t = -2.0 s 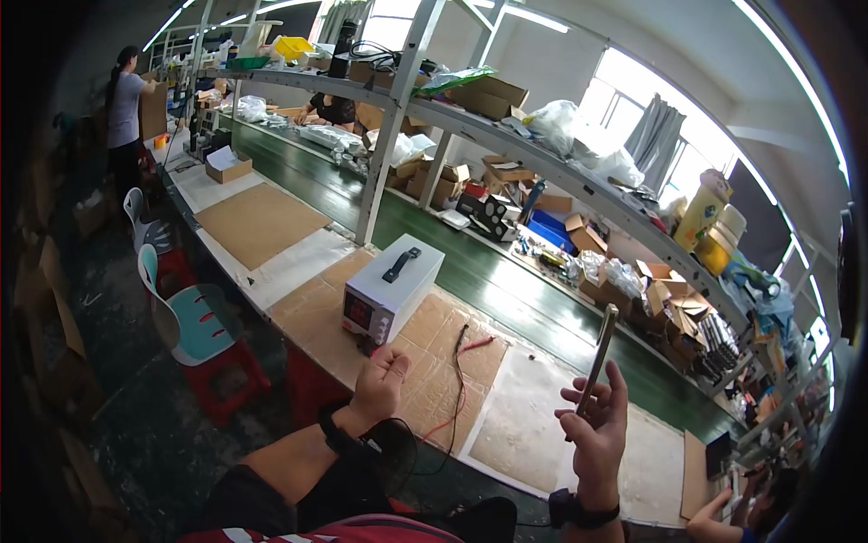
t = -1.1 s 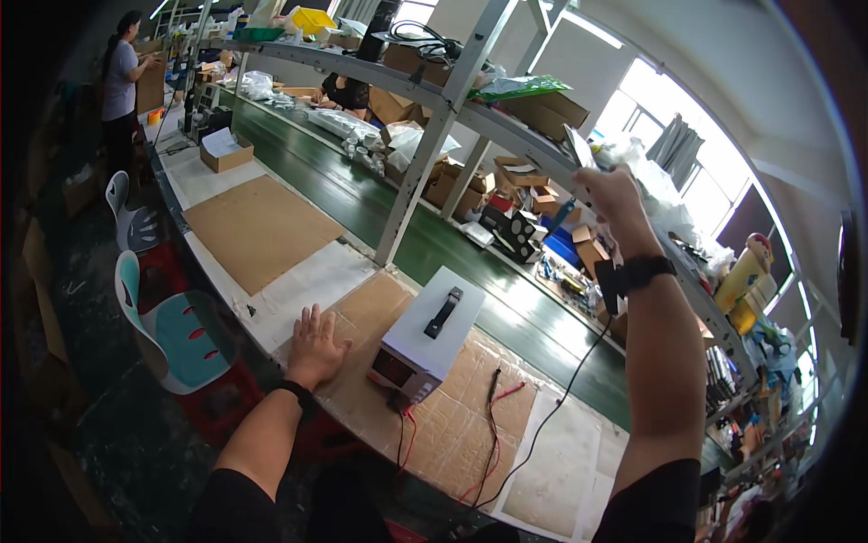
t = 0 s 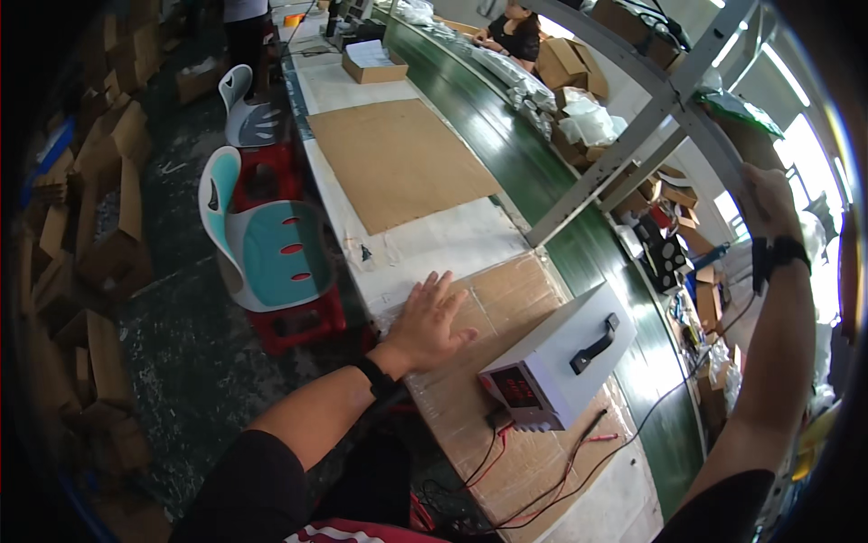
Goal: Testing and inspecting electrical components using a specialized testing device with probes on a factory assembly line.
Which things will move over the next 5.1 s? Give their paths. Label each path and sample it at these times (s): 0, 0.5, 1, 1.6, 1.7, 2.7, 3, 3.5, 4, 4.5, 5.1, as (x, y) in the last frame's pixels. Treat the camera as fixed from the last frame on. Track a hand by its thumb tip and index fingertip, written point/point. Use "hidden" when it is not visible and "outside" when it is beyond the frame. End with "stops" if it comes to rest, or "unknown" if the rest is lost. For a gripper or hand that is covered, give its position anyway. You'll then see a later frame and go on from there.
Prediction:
red test lead with probe: (559, 486) (559, 486) (559, 486) (559, 486) (559, 486) (556, 495) (549, 485) (549, 487) (533, 488) (542, 483) (570, 492)
black test lead with probe: (570, 459) (570, 459) (570, 459) (570, 459) (570, 459) (534, 482) (533, 466) (534, 468) (534, 467) (539, 468) (552, 469)
left hand: (471, 331)/(456, 291) (471, 332)/(456, 290) (458, 318)/(449, 281) (408, 295)/(402, 279) (405, 317)/(404, 300) (497, 512)/(502, 502) (503, 493)/(499, 490) (499, 492)/(503, 483) (509, 499)/(513, 483) stops
right hand: (746, 171)/(749, 185) (752, 176)/(760, 179) (720, 426)/(746, 402) unknown

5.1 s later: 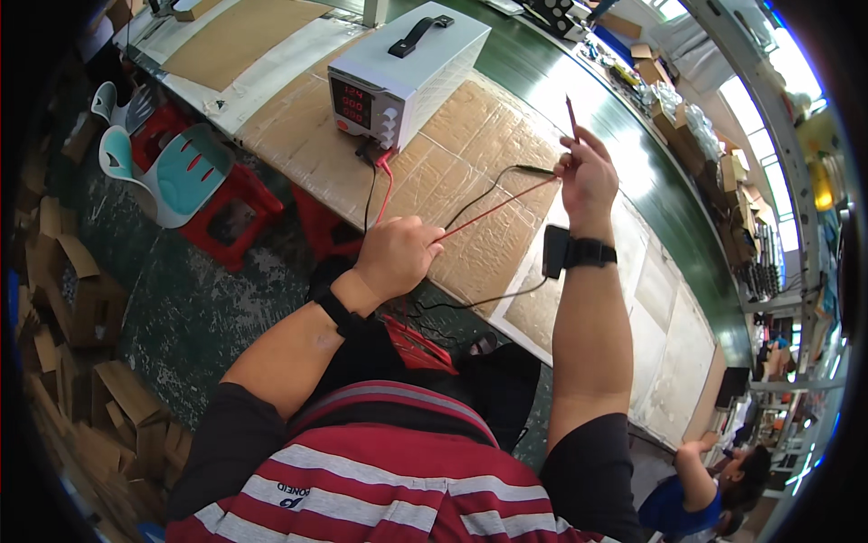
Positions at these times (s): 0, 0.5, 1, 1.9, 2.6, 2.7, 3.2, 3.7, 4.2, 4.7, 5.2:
red test lead with probe: (499, 205) (503, 234) (496, 225) (498, 180) (436, 223) (436, 223) (443, 215) (476, 189) stops
black test lead with probe: (477, 198) (479, 202) (487, 187) (510, 121) (458, 199) (458, 199) (468, 186) (477, 166) stops
left hand: (439, 247)/(440, 235) (434, 247)/(435, 233) (461, 218)/(456, 210) (498, 136)/(490, 138) (375, 233)/(373, 228) (339, 236)/(336, 233) (358, 234)/(352, 224) (348, 151)/(342, 152) (375, 147)/(359, 142) (358, 139)/(348, 139) (344, 131)/(335, 130)
right hand: (573, 147)/(573, 132) (554, 212)/(560, 195) (528, 206)/(521, 198) (523, 172)/(521, 166) (565, 251)/(576, 231) (559, 272)/(567, 256) (549, 286)/(551, 273) (542, 287)/(544, 276) (540, 291)/(541, 282) (526, 293)/(527, 284) (517, 291)/(518, 285)

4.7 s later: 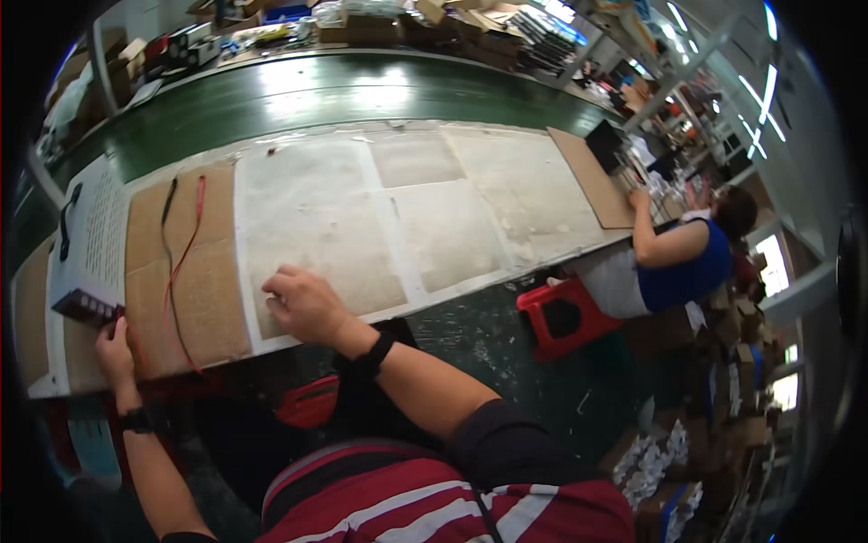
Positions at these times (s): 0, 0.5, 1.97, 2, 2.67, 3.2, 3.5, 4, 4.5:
left hand: (118, 317)/(117, 321) (113, 318)/(112, 321) (140, 357)/(130, 352) (140, 359)/(131, 355) (147, 374)/(140, 371) (178, 385)/(166, 358) (166, 413)/(156, 380) (215, 524)/(212, 521) (236, 538)/(230, 528)
right hand: (277, 298)/(272, 291) (270, 304)/(268, 298) (347, 278)/(352, 282) (345, 279)/(351, 283) (348, 291)/(351, 287) (529, 529)/(546, 519) outside outside outside

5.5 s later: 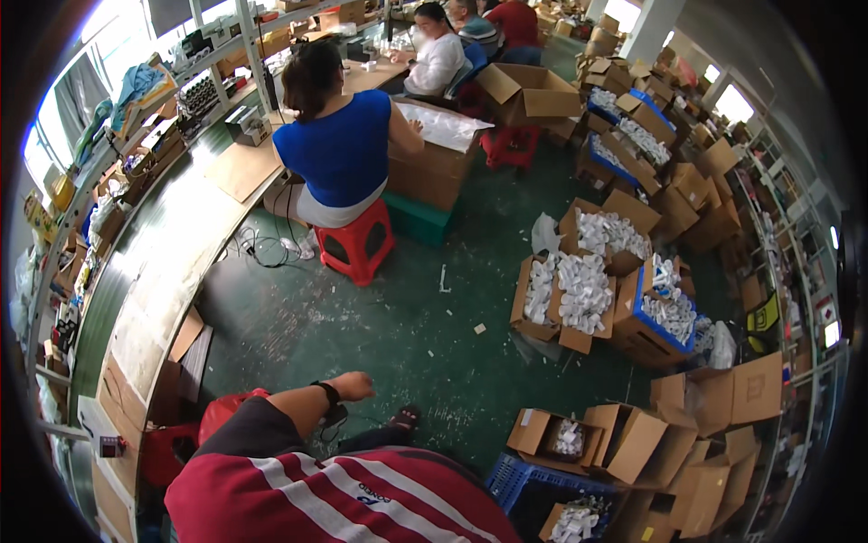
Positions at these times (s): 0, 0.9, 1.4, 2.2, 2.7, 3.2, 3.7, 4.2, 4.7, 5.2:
left hand: (370, 397)/(364, 392) (405, 437)/(401, 436) (405, 377)/(398, 377) (391, 373)/(384, 374) (417, 391)/(411, 393) (422, 443)/(411, 447) (420, 437)/(413, 434) (412, 431)/(405, 428) (351, 461)/(352, 463) (342, 458)/(346, 462)
right hand: (506, 499)/(507, 502) (603, 414)/(604, 413) (589, 423)/(596, 428) (588, 408)/(589, 410) (593, 397)/(593, 397) (589, 411)/(591, 416) (583, 407)/(587, 414) (573, 414)/(575, 419) (512, 352)/(516, 347) (452, 328)/(454, 324)

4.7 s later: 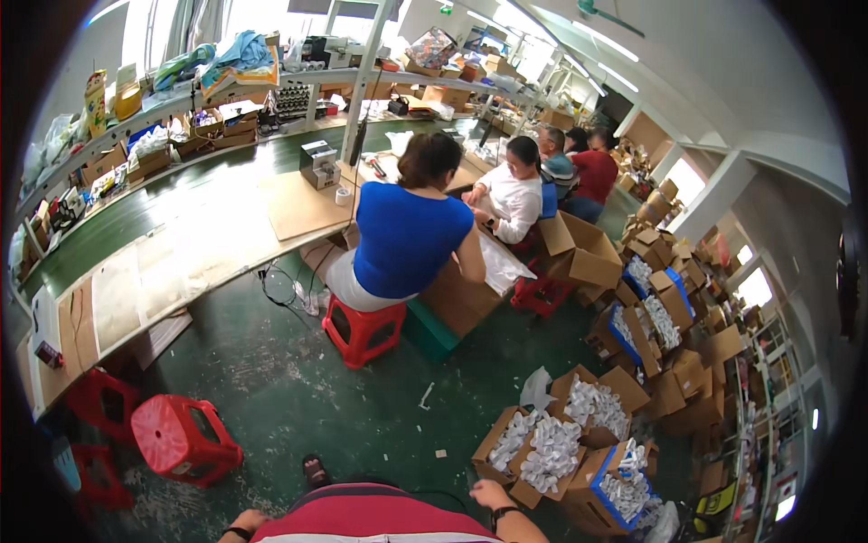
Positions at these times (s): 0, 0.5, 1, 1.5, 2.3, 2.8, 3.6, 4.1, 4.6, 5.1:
left hand: (275, 522)/(274, 523) (267, 517)/(268, 520) (257, 461)/(259, 468) (250, 449)/(251, 459) (210, 483)/(212, 490) (216, 487)/(215, 493) outside outside outside (131, 539)/(134, 537)
right hand: (468, 495)/(473, 492) (424, 458)/(426, 454) (366, 392)/(367, 391) (395, 400)/(401, 402) (370, 498)/(375, 493) outside outside (341, 536)/(343, 532) (226, 538)/(232, 533) (200, 490)/(208, 493)

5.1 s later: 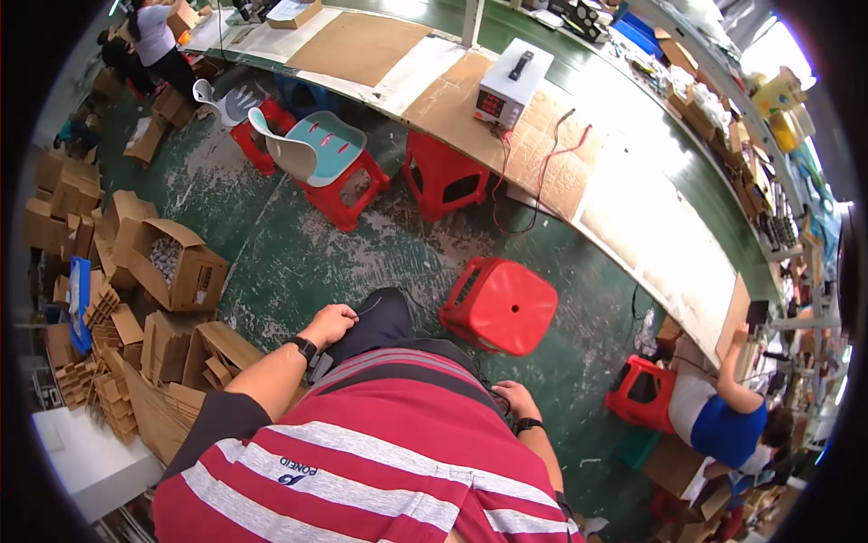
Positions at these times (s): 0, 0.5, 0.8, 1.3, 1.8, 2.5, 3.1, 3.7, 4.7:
left hand: (352, 324)/(355, 322) (383, 252)/(379, 258) (380, 187)/(381, 192) (369, 223)/(366, 229) (380, 238)/(376, 244) (428, 247)/(428, 253) (470, 248)/(470, 244) (476, 251)/(474, 245) (578, 225)/(585, 206)
right hand: (494, 388)/(493, 392) (484, 372)/(482, 377) (485, 341)/(486, 348) (529, 331)/(534, 340) (613, 352)/(622, 357) (627, 281)/(623, 280) (635, 268)/(629, 271) (638, 262)/(639, 256) (642, 265)/(642, 261)

